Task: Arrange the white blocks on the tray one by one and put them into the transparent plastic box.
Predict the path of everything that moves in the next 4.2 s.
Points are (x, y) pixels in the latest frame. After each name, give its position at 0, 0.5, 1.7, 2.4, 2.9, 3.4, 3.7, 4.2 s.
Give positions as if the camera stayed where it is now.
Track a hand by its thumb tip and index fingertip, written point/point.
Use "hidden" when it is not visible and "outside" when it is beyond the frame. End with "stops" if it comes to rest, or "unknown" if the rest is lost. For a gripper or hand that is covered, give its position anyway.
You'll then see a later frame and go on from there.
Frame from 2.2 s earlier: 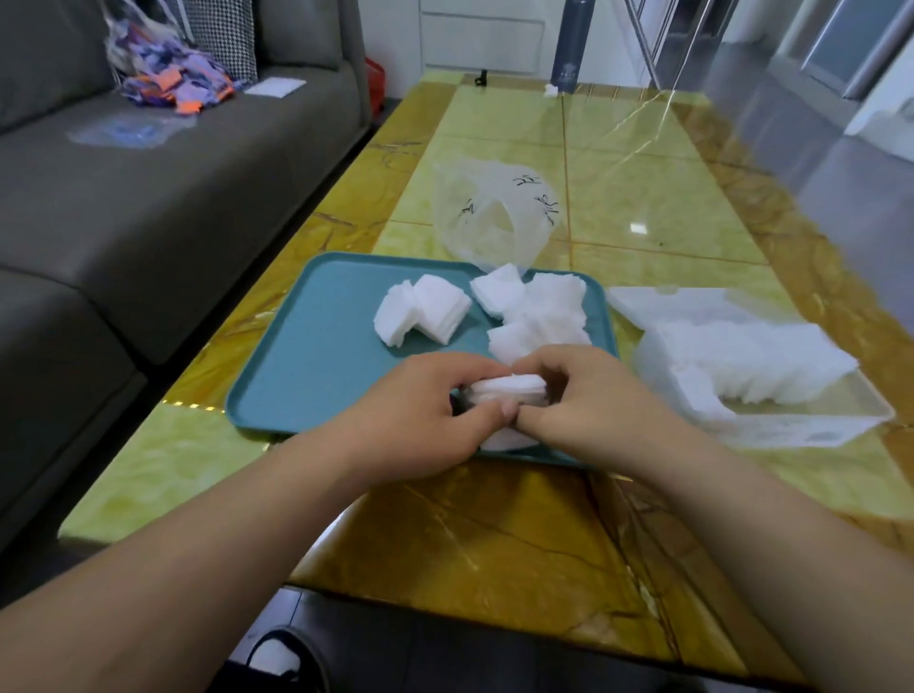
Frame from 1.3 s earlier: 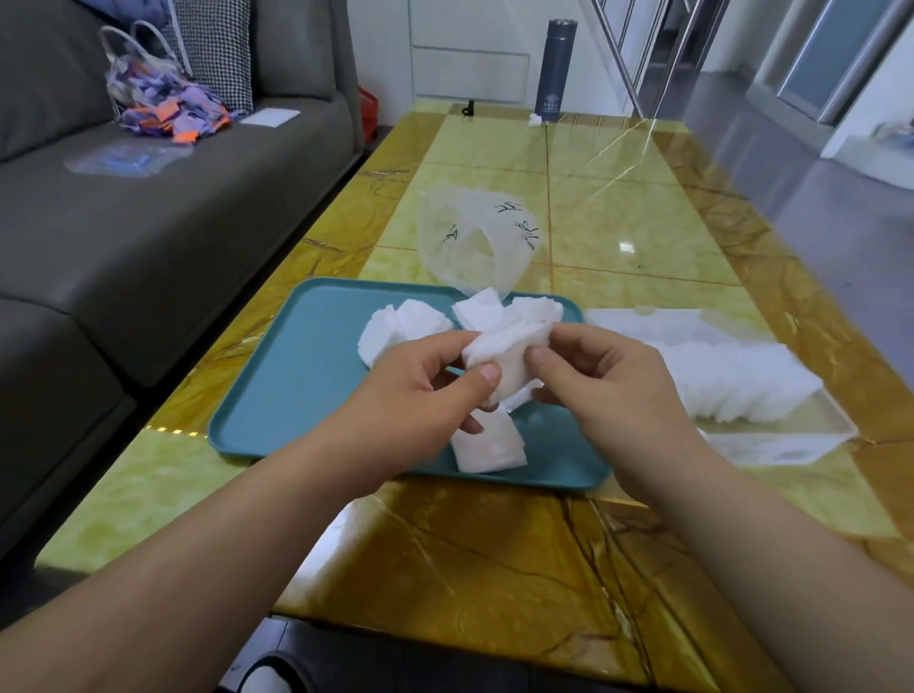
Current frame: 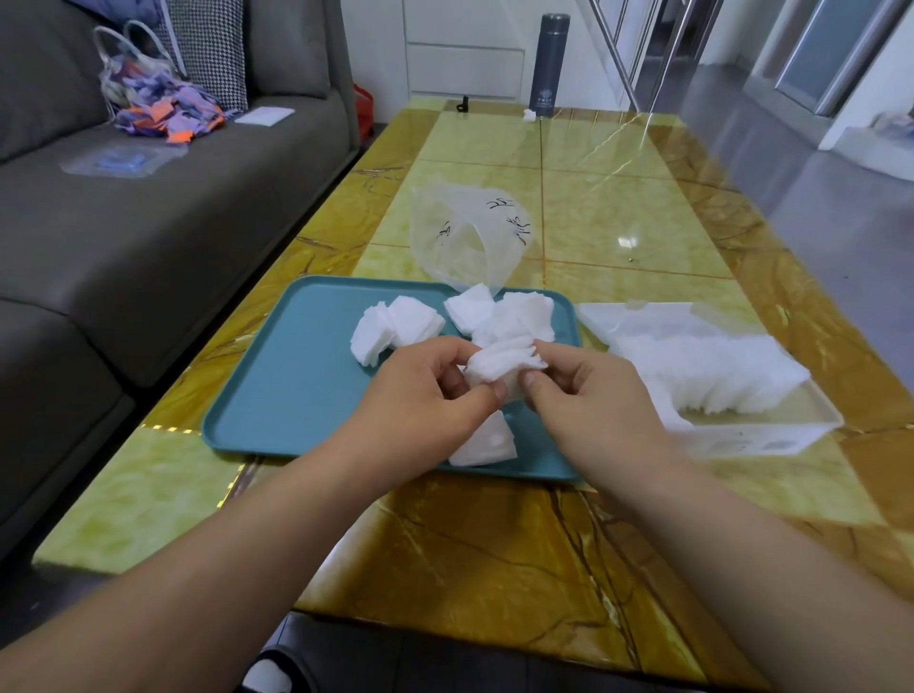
white cotton pad stack: (504, 363) (526, 382) (537, 396) (535, 400) (531, 402) (523, 402) (519, 394) (520, 393)
white cotton pad stack: (487, 443) (492, 436) hidden (526, 444) (526, 444) (466, 434) (452, 429) (463, 425)
left hand: (503, 381)/(499, 377) (505, 422)/(494, 372) (517, 427)/(522, 420) (518, 422)/(518, 415) (520, 425)/(515, 402) (474, 407)/(477, 373) (454, 422)/(430, 387) (463, 437)/(465, 419)
right hand: (529, 370)/(514, 336) (528, 395)/(527, 372) (568, 433)/(533, 398) (525, 432)/(527, 385) (556, 428)/(529, 374) (521, 420)/(505, 388) (513, 408)/(506, 382) (512, 415)/(511, 378)

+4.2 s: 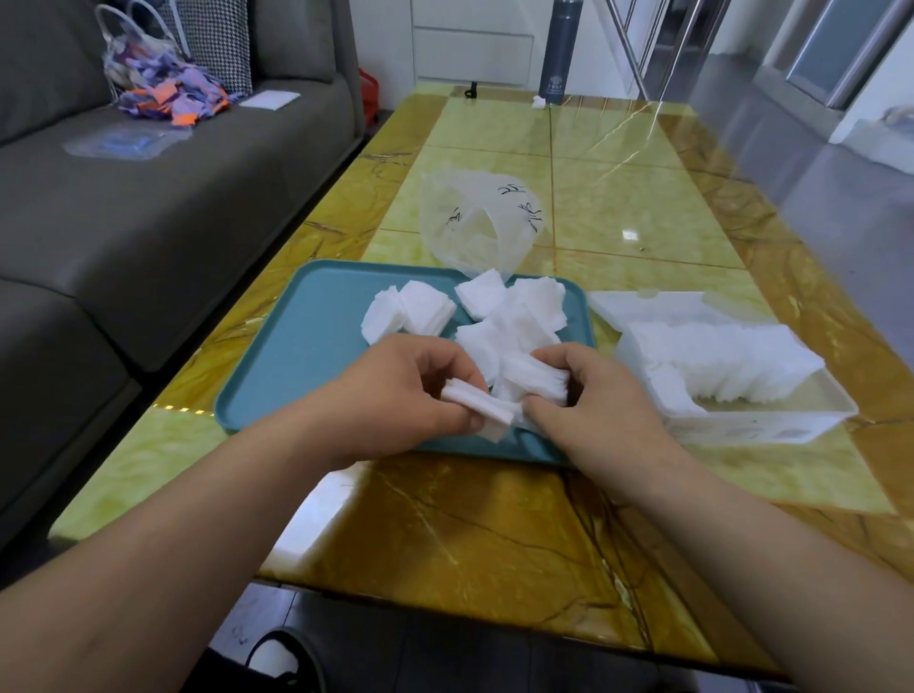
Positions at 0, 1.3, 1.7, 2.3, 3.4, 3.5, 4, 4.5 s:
white cotton pad stack: (534, 377) (522, 394) (559, 353) (752, 363) (668, 392) (667, 390) (681, 392) (696, 393)
white cotton pad stack: (481, 406) (528, 409) (576, 361) hidden hidden hidden hidden hidden
white cotton pad bundle: (484, 346) (484, 346) (484, 346) (484, 346) (484, 346) (484, 346) (479, 355) (474, 364)
thick white cotton pad stack: (410, 310) (410, 310) (410, 310) (410, 310) (410, 310) (410, 310) (410, 310) (431, 316)
left hand: (477, 420)/(480, 401) (527, 424)/(522, 402) (570, 388)/(565, 360) (703, 357)/(665, 316) (681, 368)/(658, 324) (677, 366)/(655, 324) (573, 335)/(581, 332) (421, 361)/(430, 304)
right hand: (525, 399)/(525, 362) (537, 432)/(524, 336) (579, 382)/(584, 310) (763, 344)/(770, 342) (683, 376)/(696, 395) (685, 373)/(696, 395) (606, 332)/(593, 300) (458, 374)/(460, 331)

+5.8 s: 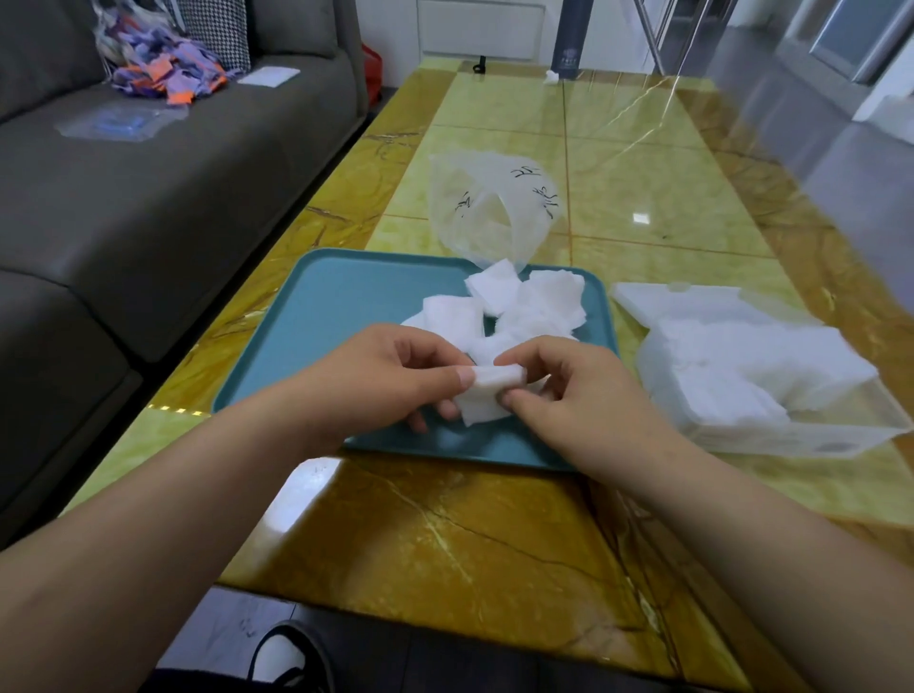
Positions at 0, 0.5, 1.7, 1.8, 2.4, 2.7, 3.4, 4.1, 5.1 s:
white cotton pad bundle: (488, 390) (483, 396) (499, 404) (505, 405) (575, 380) (538, 379) (533, 362) (536, 356) (535, 339)
small white cotton pad stack: hidden hidden hidden hidden (506, 371) (470, 385) (458, 384) (462, 382) (469, 406)
left hand: (468, 378)/(475, 383) (455, 381)/(461, 395) (471, 392)/(485, 386) (479, 394)/(493, 390) (506, 374)/(501, 342) (459, 375)/(450, 352) (432, 363)/(430, 365) (439, 361)/(427, 362) (484, 364)/(497, 351)
right hand: (508, 395)/(497, 374) (481, 399)/(466, 368) (499, 398)/(506, 376) (506, 404)/(512, 392) (575, 379)/(582, 373) (542, 371)/(551, 367) (540, 356)/(549, 353) (541, 348)/(548, 342) (529, 356)/(533, 338)

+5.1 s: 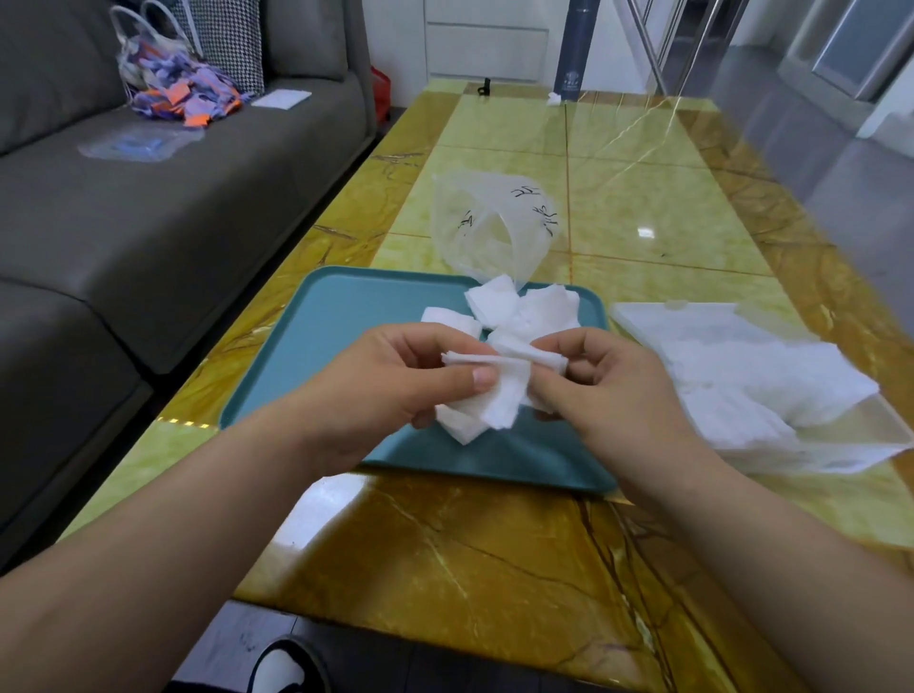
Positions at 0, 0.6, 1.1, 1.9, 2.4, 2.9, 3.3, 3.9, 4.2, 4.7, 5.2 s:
white cotton pad bundle: (531, 357) (516, 377) (508, 380) (507, 382) (522, 412) (529, 412) (543, 380) (544, 371) (516, 378) (509, 381) (507, 378)
small white cotton pad stack: (461, 423) (461, 423) (461, 423) (461, 423) (473, 410) (485, 398) (469, 404) (475, 421) stops
left hand: (481, 381)/(494, 369) (500, 375)/(491, 368) (477, 362)/(474, 361) (490, 388)/(476, 369) (518, 428)/(503, 417) (504, 415)/(508, 399) (468, 400)/(443, 383) (446, 371)/(449, 361) (474, 380)/(481, 365) (487, 384)/(484, 366) (476, 360)/(478, 366)
right hand: (526, 374)/(530, 356) (531, 376)/(508, 351) (537, 375)/(522, 352) (535, 375)/(517, 350) (549, 420)/(522, 396) (544, 419)/(522, 382) (559, 385)/(541, 358) (557, 376)/(546, 341) (536, 388)/(538, 354) (526, 409)/(518, 357) (529, 419)/(521, 349)

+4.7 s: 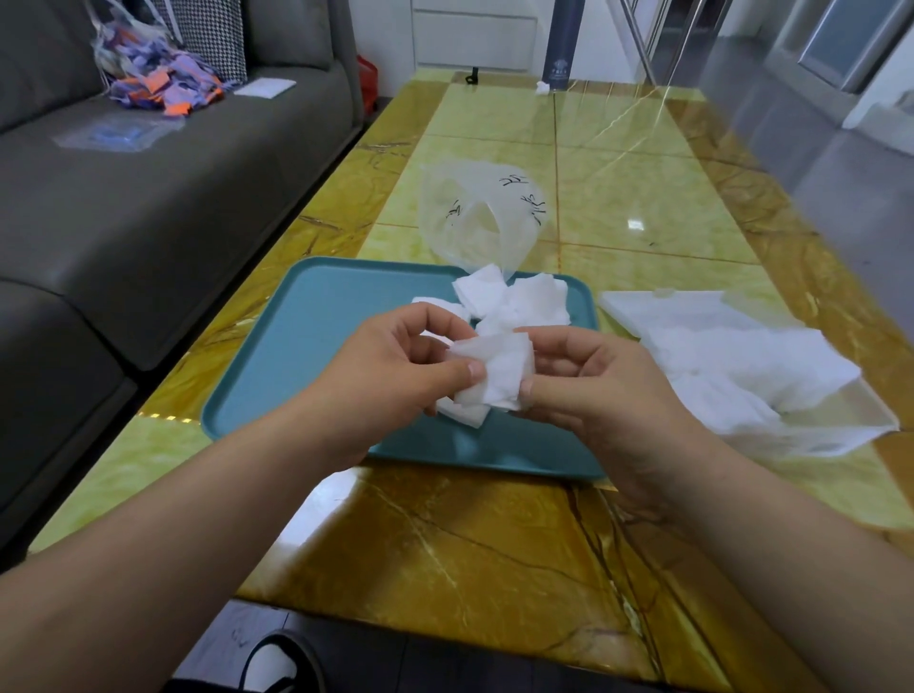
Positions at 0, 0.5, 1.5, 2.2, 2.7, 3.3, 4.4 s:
white cotton pad bundle: (496, 369) (494, 366) (496, 368) (494, 378) (499, 378) (509, 390) (555, 372)
small white cotton pad stack: (463, 410) (463, 410) (463, 410) (463, 410) hidden hidden (469, 389)
left hand: (473, 372)/(470, 354) (462, 348)/(464, 354) (461, 353)/(463, 358) (461, 351)/(463, 358) (455, 358)/(455, 362) (492, 376)/(471, 360) (480, 388)/(473, 341)
right hand: (513, 397)/(505, 344) (517, 406)/(507, 336) (517, 402)/(517, 337) (518, 363)/(505, 344) (533, 356)/(520, 339) (498, 407)/(507, 363) (557, 383)/(544, 354)

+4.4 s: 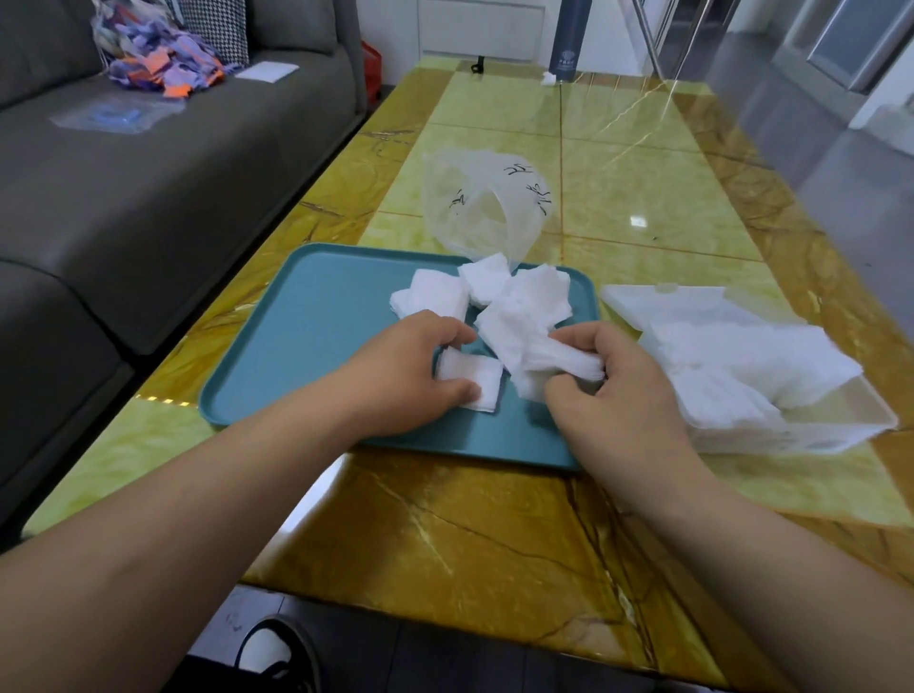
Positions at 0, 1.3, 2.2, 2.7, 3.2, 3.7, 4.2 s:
white cotton pad bundle: (557, 364) (510, 386) (799, 330) (755, 385) (766, 395) (778, 406) (778, 406)
small white cotton pad stack: (470, 379) (510, 396) (863, 347) hidden hidden hidden hidden
thick white cotton pad stack: (433, 296) (433, 296) (433, 296) (433, 296) (433, 296) (412, 299) (391, 303)
loose white cotton pad pile: (526, 306) (526, 306) (526, 306) (526, 306) (526, 306) (525, 317) (513, 347)
left hand: (480, 379)/(474, 332) (507, 414)/(500, 373) (729, 353)/(742, 329) (758, 392)/(760, 379) (745, 399)/(750, 390) (479, 317)/(483, 286) (467, 350)/(485, 334)
right hand: (558, 376)/(546, 345) (540, 407)/(509, 366) (832, 338)/(847, 357) (790, 388)/(814, 398) (776, 390)/(798, 422) (556, 314)/(548, 276) (515, 350)/(531, 348)

